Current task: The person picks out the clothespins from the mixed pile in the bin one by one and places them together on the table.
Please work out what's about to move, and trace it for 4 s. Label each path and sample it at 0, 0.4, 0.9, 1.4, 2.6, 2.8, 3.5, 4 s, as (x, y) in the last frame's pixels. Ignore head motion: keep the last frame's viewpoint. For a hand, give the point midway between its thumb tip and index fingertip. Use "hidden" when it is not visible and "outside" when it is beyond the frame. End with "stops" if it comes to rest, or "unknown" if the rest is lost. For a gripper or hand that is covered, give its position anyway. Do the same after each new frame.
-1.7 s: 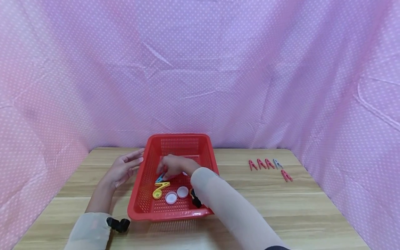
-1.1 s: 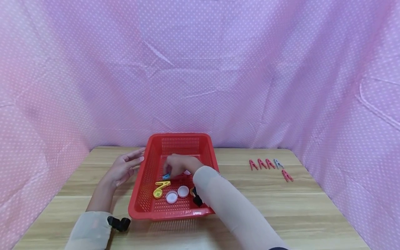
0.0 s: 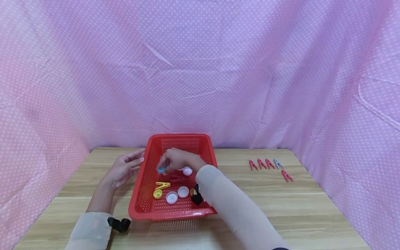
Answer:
light blue clothespin: (161, 170) (159, 163) (158, 149) (172, 140) (236, 143) (244, 146) (264, 165) (269, 177)
right hand: (157, 174) (154, 165) (154, 153) (167, 143) (231, 146) (240, 149) (261, 168) (266, 180)

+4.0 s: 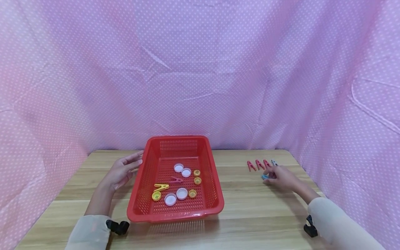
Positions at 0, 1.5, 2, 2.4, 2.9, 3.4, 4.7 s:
light blue clothespin: (266, 177) (274, 176) stops
right hand: (264, 180) (272, 180) (271, 176) (260, 165) (238, 156) (220, 156) (175, 179)

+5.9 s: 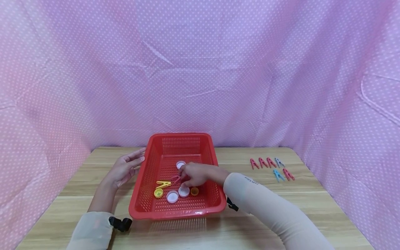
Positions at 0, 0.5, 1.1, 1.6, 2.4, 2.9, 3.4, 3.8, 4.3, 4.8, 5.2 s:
red clothespin: (177, 178) (178, 178) (178, 178) (182, 178) (182, 176) (179, 173) (179, 171) (182, 166) (200, 159) (228, 153) (253, 155)
right hand: (178, 187) (176, 182) (176, 185) (178, 187) (178, 183) (174, 178) (175, 176) (178, 171) (197, 162) (226, 156) (250, 157)

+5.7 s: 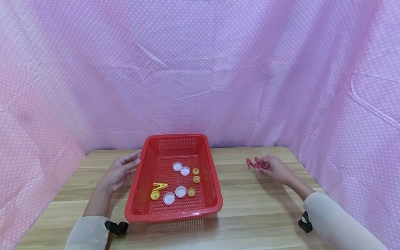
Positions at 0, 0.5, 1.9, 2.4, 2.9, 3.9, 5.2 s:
red clothespin: (261, 167) (264, 174) stops
right hand: (258, 168) (259, 178) (262, 178) (257, 158) (233, 148) (179, 148) (152, 174)

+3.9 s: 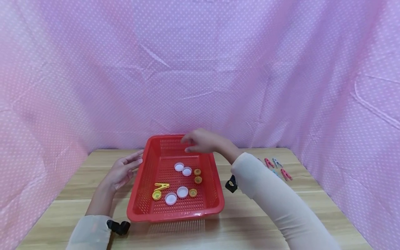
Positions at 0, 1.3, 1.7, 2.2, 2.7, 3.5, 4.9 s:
right hand: (181, 149) (154, 174) (156, 184) (157, 190) (164, 186) (163, 181) (161, 187)

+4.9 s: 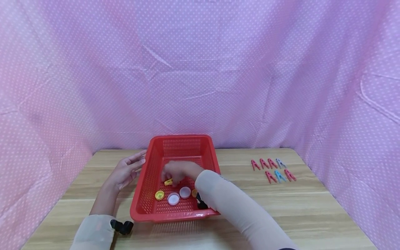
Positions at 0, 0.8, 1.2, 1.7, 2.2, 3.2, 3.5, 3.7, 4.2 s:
yellow clothespin: (169, 182) (165, 178) (163, 172) (160, 164) (163, 156) (206, 144) (224, 147) (236, 152) (256, 164)
right hand: (164, 187) (160, 184) (157, 178) (153, 170) (156, 161) (200, 148) (218, 151) (230, 155) (251, 166)

